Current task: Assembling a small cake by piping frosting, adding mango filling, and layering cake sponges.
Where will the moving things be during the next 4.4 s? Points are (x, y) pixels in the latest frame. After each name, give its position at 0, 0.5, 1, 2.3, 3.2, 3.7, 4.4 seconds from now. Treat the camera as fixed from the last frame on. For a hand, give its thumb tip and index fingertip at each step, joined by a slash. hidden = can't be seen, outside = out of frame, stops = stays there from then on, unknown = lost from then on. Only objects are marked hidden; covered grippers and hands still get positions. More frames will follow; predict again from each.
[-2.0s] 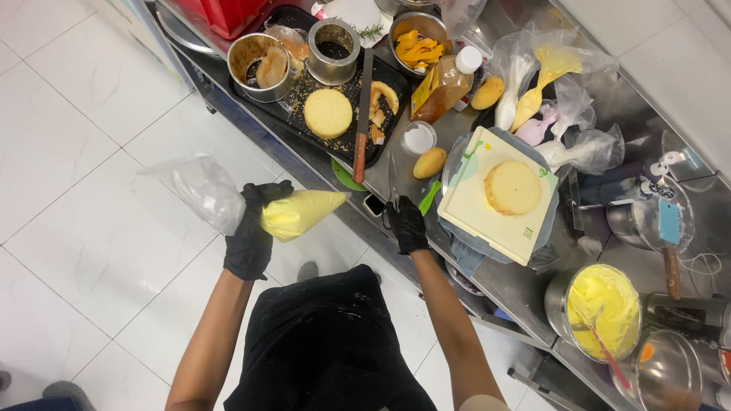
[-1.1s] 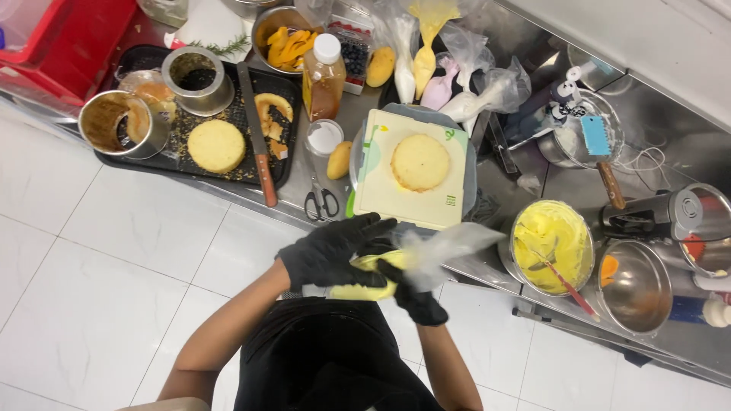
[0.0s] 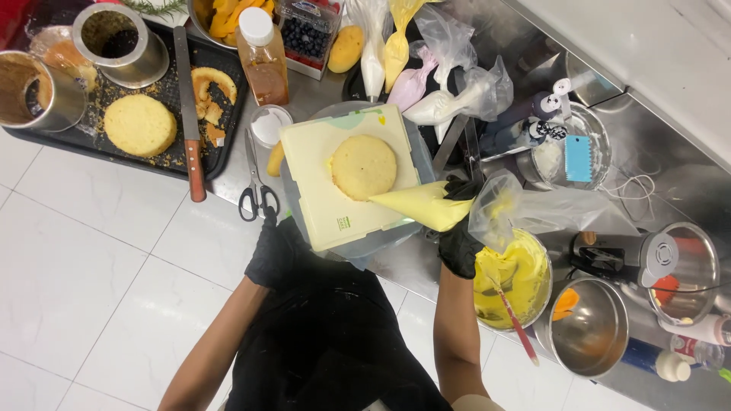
piping bag of pale yellow frosting: (445, 207) (451, 216) (453, 236) (447, 248) (509, 249) (525, 352) (510, 222)
square cream cutting board: (352, 178) (368, 164) (372, 170) (356, 184) (371, 164) stops
round sponge cake layer: (364, 167) (382, 157) (382, 168) (367, 180) (378, 171) (371, 172) (371, 172)
white bottle cap: (256, 24) (256, 24) (256, 24) (256, 24) (256, 24) (256, 24) (262, 45)
left hand: (271, 205)/(309, 215) (274, 185)/(314, 201) (283, 229)/(281, 210) (253, 195)/(288, 197) (262, 177)/(289, 199) (247, 154)/(257, 157) (276, 106)/(250, 46)
right hand: (521, 198)/(517, 188) (505, 235)/(515, 233) (501, 242)/(514, 244) (484, 247)/(494, 242) (534, 249)/(569, 259) (578, 391)/(581, 368) (539, 241)/(523, 221)

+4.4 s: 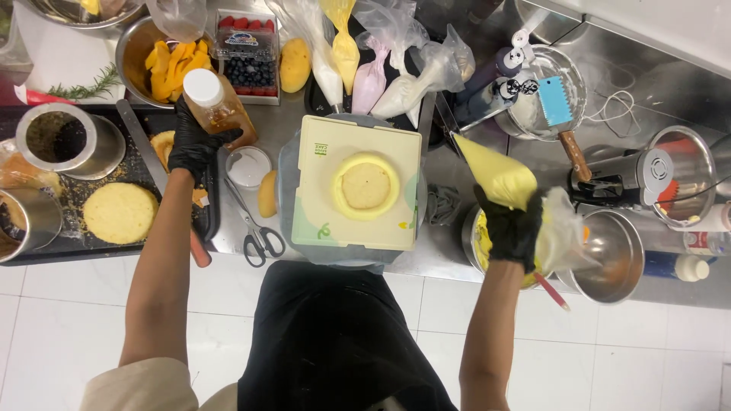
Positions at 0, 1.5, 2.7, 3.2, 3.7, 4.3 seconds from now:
piping bag of pale yellow frosting: (508, 183) (452, 141) stops
bottle of mango sauce: (219, 112) (278, 260) (270, 152) (276, 147) (281, 158) (289, 179)
white bottle cap: (202, 87) (353, 254) (473, 234) (464, 234) (466, 233) (460, 229)
left hand: (240, 136)/(192, 84) (300, 271)/(307, 192) (305, 158)/(314, 145) (302, 160)/(318, 146) (299, 167)/(320, 145) (282, 203)/(302, 132)
right hand: (542, 191)/(520, 174) (378, 252)/(338, 245) (437, 242)/(479, 216) (428, 241)/(464, 214) (429, 243)/(465, 214) (428, 240)/(462, 208)

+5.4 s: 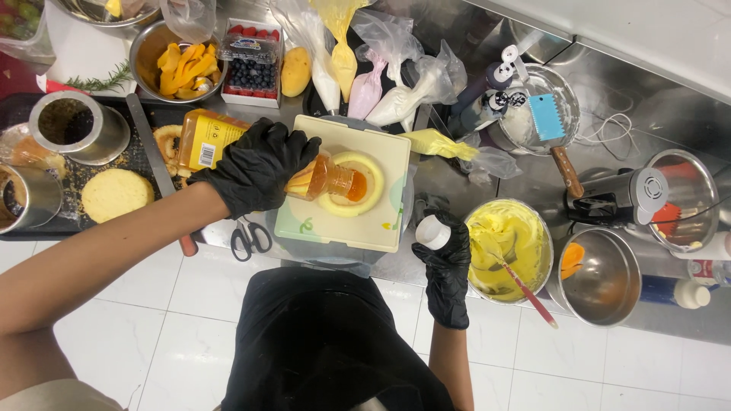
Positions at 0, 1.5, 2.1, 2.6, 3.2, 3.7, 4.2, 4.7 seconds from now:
bottle of mango sauce: (263, 158) (272, 158) (287, 210) (260, 243) (235, 222) (239, 179) (234, 98) (247, 106)
white bottle cap: (433, 233) (427, 228) (369, 195) (345, 238) (318, 243) (306, 215) (219, 66) (231, 77)
left hand: (284, 174)/(312, 140) (274, 193)/(291, 126) (291, 233)/(323, 171) (305, 278)/(306, 205) (296, 261)/(282, 203) (272, 213)/(276, 170) (259, 121)/(212, 79) (257, 154)/(223, 120)
right hand: (411, 249)/(442, 216) (410, 246)/(435, 215) (377, 215)/(391, 162) (350, 254)/(363, 224) (340, 239)/(341, 217) (335, 233)/(345, 212) (439, 218)/(435, 206) (421, 205)/(416, 197)

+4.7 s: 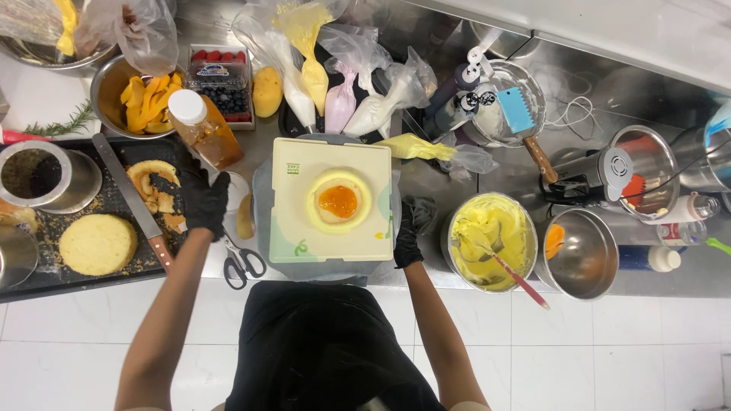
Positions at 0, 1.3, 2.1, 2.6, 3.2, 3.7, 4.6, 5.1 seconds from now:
square cream cutting board: (331, 201) (338, 207) (335, 210) (333, 216) (332, 218) (325, 221) (333, 211) (342, 207)
round sponge cake layer: (338, 201) (340, 201) (338, 205) (338, 209) (339, 211) (335, 211) (345, 206) (352, 207)
yellow-handled knife: hidden hidden hidden (429, 240) (376, 231) (376, 221) (378, 228) (390, 224)
left hand: (227, 177)/(186, 147) (247, 244)/(271, 238) (246, 249)/(279, 246) (244, 248)/(274, 250) (253, 245)/(274, 241) (249, 248)/(286, 244) (241, 240)/(284, 237) (238, 239)/(280, 233)
right hand: (401, 204)/(395, 196) (386, 216)/(377, 204) (382, 220)/(377, 211) (430, 243)/(427, 236) (400, 257)/(394, 234) (395, 248)/(390, 225) (401, 251)/(390, 234) (412, 248)/(404, 228)

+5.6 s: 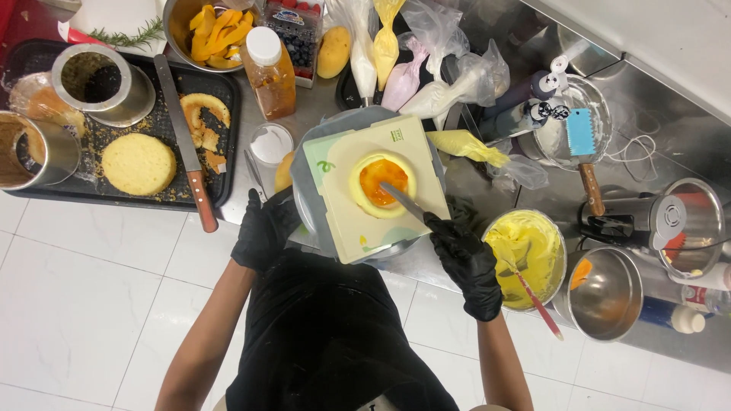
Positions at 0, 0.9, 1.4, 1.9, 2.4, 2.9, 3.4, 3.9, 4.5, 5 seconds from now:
round sponge cake layer: (138, 164) (138, 164) (138, 164) (138, 164) (136, 168) (151, 155) (126, 165) (84, 171) (168, 167) (197, 212)
yellow-handled knife: (416, 210) (407, 214) (406, 216) (404, 208) (427, 216) (329, 231) (182, 181) (221, 216) (282, 246) (464, 309)
left hand: (254, 189)/(298, 190) (266, 190)/(311, 200) (262, 189)/(304, 195) (242, 186)/(256, 175) (143, 166)/(121, 170) (158, 148)/(139, 143) (144, 164)/(138, 144) (121, 170)/(119, 146) (165, 164)/(168, 143) (215, 180)/(163, 163)
right hand: (434, 242)/(431, 220) (424, 243)/(422, 221) (429, 246)/(425, 224) (426, 238)/(422, 217) (441, 233)/(435, 213) (346, 251)/(336, 229) (216, 214)/(196, 187) (249, 240)/(234, 212) (300, 265)/(290, 242) (466, 339)/(448, 302)

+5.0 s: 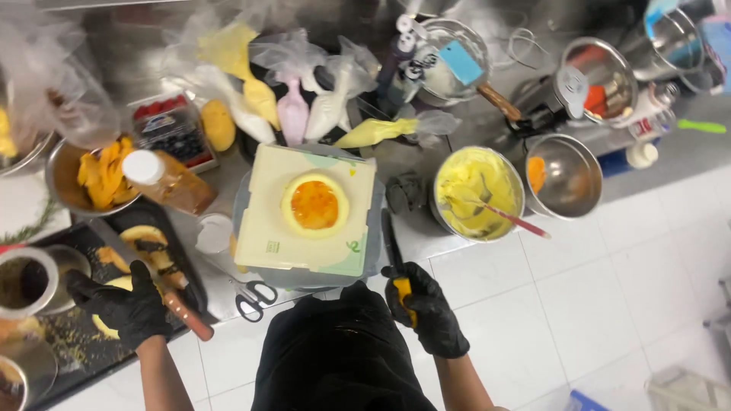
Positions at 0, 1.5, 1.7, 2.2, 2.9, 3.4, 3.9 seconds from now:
round sponge cake layer: (117, 304) hidden hidden hidden (100, 267) stops
yellow-handled knife: (399, 272) (650, 295) (645, 290) (596, 239) (406, 227) (327, 235) (325, 225)
peeled mango slice: (536, 174) (536, 174) (536, 174) (564, 179) (375, 193) (289, 191) (294, 189)
left hand: (141, 267)/(76, 275) (506, 214)/(502, 199) (520, 217)/(512, 205) (570, 172)/(575, 174) (354, 174)/(372, 160) (253, 184)/(277, 160) (269, 185)/(298, 171)
right hand: (408, 298)/(386, 272) (646, 300)/(623, 286) (642, 295)/(618, 280) (605, 251)/(583, 244) (420, 246)/(410, 220) (340, 249)/(336, 212) (335, 242)/(333, 209)

